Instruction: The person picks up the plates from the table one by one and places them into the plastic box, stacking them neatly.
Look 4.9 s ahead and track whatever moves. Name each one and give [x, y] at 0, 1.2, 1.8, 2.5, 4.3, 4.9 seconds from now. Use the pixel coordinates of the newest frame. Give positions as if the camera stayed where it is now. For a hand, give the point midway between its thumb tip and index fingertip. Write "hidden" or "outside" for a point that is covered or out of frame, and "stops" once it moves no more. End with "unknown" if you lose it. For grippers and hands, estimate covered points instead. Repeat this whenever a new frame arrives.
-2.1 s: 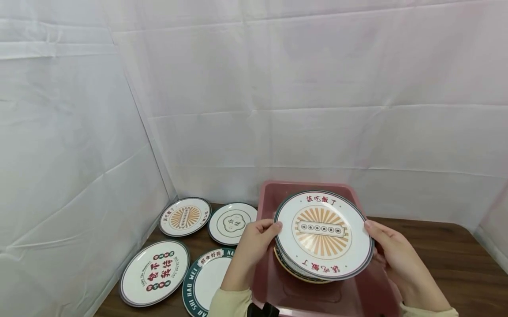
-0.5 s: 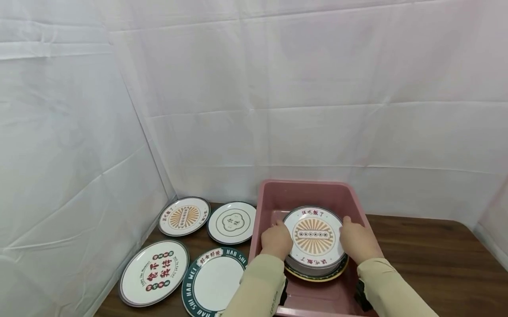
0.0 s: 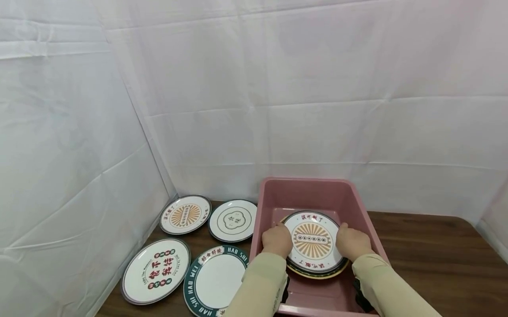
white plate with wide teal lettered rim: [218, 281] [218, 281] [218, 281] [218, 281] [218, 278] [202, 270]
left hand: [283, 226] [290, 236] [289, 235] [288, 197] [198, 282] [179, 269]
right hand: [344, 228] [341, 230] [339, 230] [339, 209] [397, 255] [400, 255]

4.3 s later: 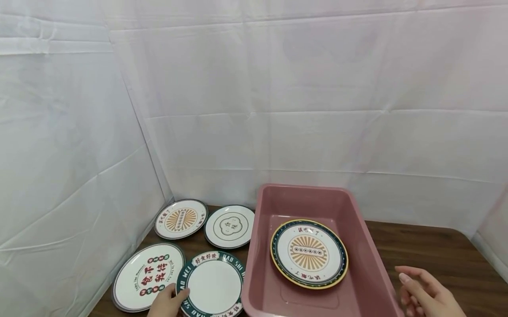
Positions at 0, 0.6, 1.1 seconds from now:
white plate with wide teal lettered rim: [214, 285] [198, 277] [196, 253]
left hand: [192, 289] [174, 275] [169, 256]

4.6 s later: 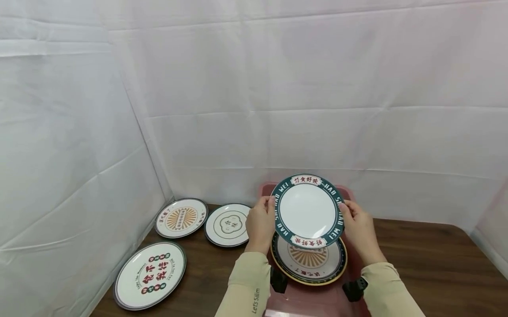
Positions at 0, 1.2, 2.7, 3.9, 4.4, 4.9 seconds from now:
white plate with wide teal lettered rim: [307, 211] [309, 228] [310, 249] stops
left hand: [276, 197] [278, 215] [287, 242] [289, 246] [289, 210] [212, 233]
right hand: [340, 201] [340, 217] [335, 250] [336, 247] [335, 222] [421, 235]

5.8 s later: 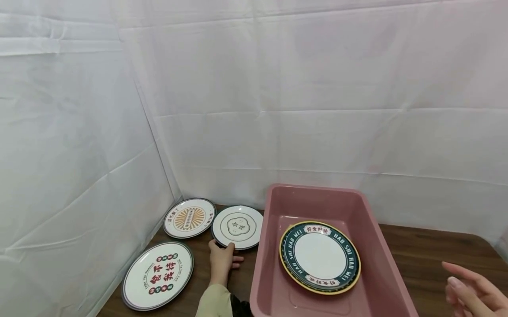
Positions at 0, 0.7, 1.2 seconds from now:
white plate with flower outline: [238, 227] [226, 240] [219, 232]
left hand: [228, 240] [209, 251] [194, 240]

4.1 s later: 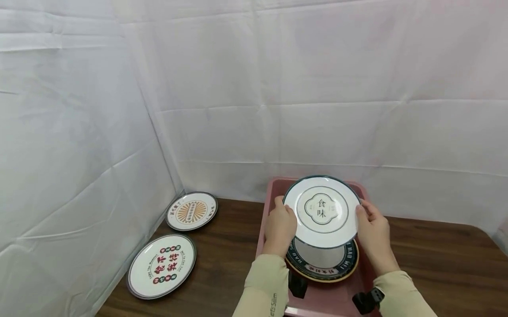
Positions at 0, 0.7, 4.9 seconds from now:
white plate with flower outline: [321, 210] [321, 231] [319, 241]
left hand: [286, 200] [292, 223] unknown
right hand: [358, 200] [353, 230] [421, 254]

